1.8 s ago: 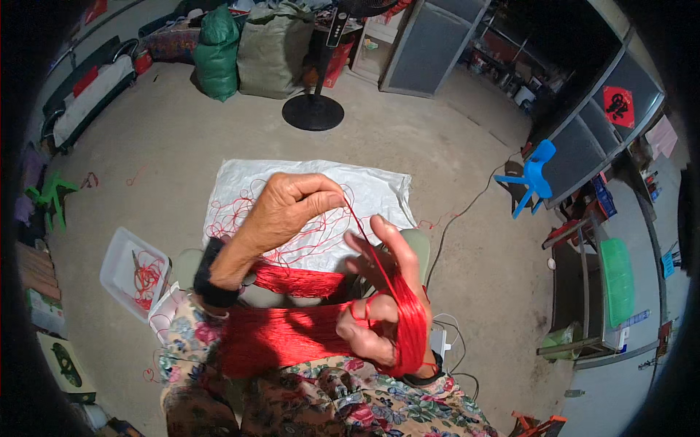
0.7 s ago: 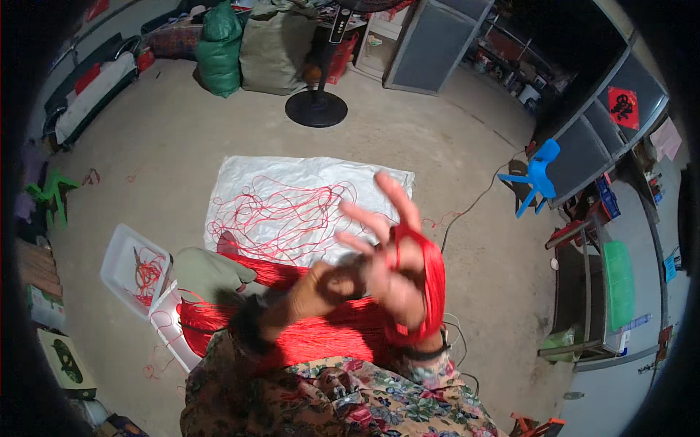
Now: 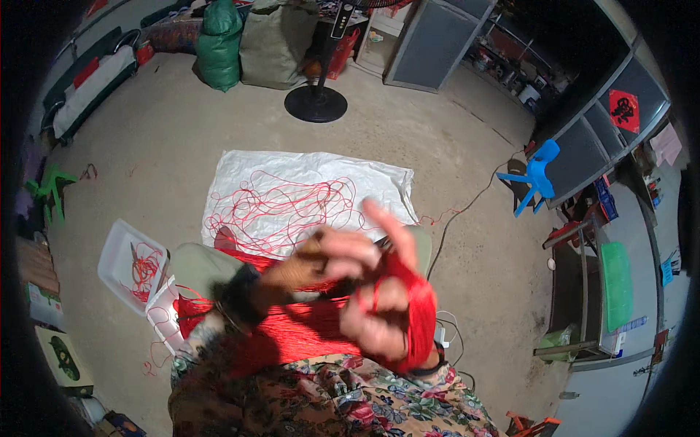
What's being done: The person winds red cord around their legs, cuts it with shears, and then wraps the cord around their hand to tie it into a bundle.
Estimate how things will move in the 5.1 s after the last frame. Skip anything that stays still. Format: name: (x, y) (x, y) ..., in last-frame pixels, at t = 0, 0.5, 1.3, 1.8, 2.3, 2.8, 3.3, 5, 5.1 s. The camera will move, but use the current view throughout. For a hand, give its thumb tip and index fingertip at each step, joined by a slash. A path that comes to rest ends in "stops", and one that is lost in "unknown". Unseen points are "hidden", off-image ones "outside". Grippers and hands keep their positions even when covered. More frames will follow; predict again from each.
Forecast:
red cord bundle: (419, 311) (394, 321) (412, 335) (373, 282) (420, 282) (386, 326) (402, 347) (421, 297) (425, 285)
left hand: (368, 262)/(380, 255) (355, 231)/(351, 223) (352, 216)/(354, 216) (357, 310)/(352, 305) (362, 283)/(367, 279) (335, 203)/(334, 202) (342, 208)/(344, 209) (357, 313)/(365, 306) (358, 323)/(364, 317)
right hand: (342, 299)/(354, 296) (336, 314)/(343, 298) (342, 344)/(356, 342) (327, 271)/(331, 259) (351, 273)/(366, 276) (327, 316)/(342, 313) (328, 354)/(340, 346) (358, 277)/(366, 284) (364, 259)/(369, 272)

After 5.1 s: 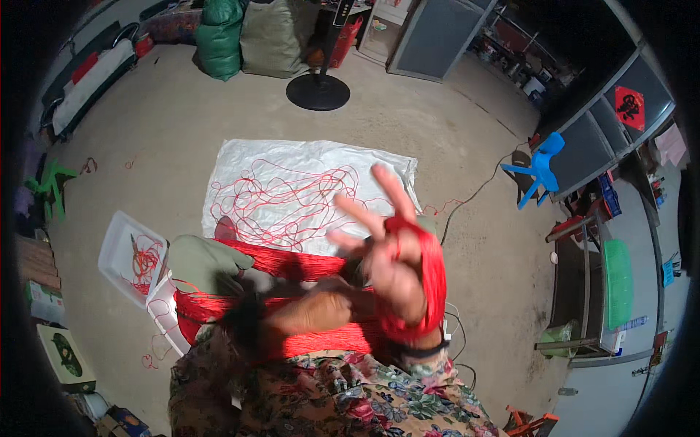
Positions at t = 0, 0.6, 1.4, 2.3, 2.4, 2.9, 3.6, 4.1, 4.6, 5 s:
red cord bundle: (431, 279) (418, 324) (434, 314) (415, 260) (387, 245) (425, 310) (425, 319) (380, 297) (384, 246) (415, 310)
left hand: (361, 316)/(367, 311) (351, 204)/(355, 203) (368, 262)/(374, 264) (373, 322)/(381, 319) (356, 357)/(365, 355) (359, 241)/(368, 241) (359, 202)/(361, 210) (355, 253)/(349, 246) (376, 331)/(381, 321) (355, 201)/(353, 202)
right hand: (368, 252)/(373, 265) (338, 340)/(358, 331) (365, 330)/(376, 324) (362, 227)/(378, 235) (349, 212)/(359, 200) (347, 306)/(364, 298) (347, 329)/(374, 323) (331, 285)/(341, 270) (349, 227)/(352, 213) (347, 311)/(360, 306)

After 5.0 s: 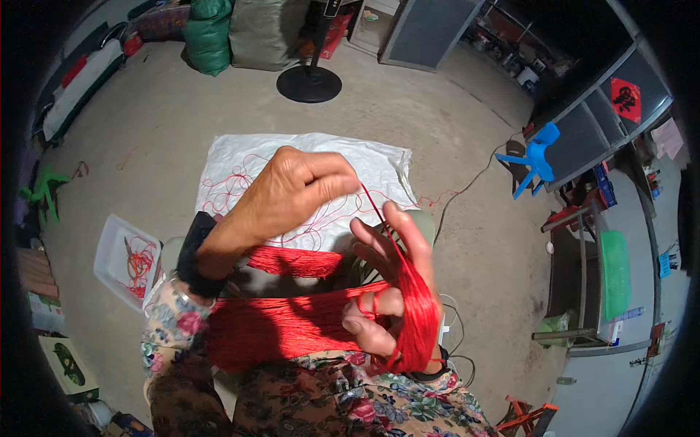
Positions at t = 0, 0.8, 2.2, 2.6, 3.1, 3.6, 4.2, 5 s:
red cord bundle: (418, 315) (433, 326) (385, 294) (423, 260) (404, 309) (395, 242) (423, 302) (413, 311)
left hand: (352, 201)/(350, 202) (351, 225)/(354, 227) (347, 266)/(334, 249) (367, 301)/(371, 296) (355, 216)/(349, 208) (371, 337)/(371, 336) (356, 261)/(369, 261) (348, 242)/(355, 245)
right hand: (348, 319)/(361, 312) (352, 362)/(371, 345) (326, 288)/(338, 267) (370, 219)/(375, 232) (335, 309)/(349, 300) (348, 210)/(356, 210) (358, 317)/(366, 311) (333, 318)/(342, 309)

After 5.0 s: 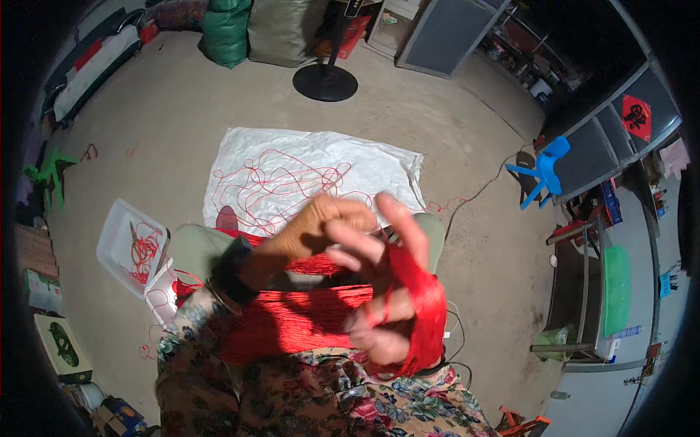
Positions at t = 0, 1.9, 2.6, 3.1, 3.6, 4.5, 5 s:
red cord bundle: (425, 311) (377, 246) (419, 309) (376, 256) (425, 309) (447, 299) (399, 297)
left hand: (364, 240)/(370, 244) (356, 328)/(367, 323) (353, 205)/(350, 209) (370, 300)/(363, 290) (372, 232)/(376, 225) (381, 258)/(388, 252) (352, 234)/(358, 220)
right hand: (350, 314)/(359, 305) (345, 212)/(361, 173) (351, 332)/(355, 324) (343, 254)/(356, 206) (351, 324)/(367, 311) (368, 295)/(383, 288) (340, 291)/(352, 265)

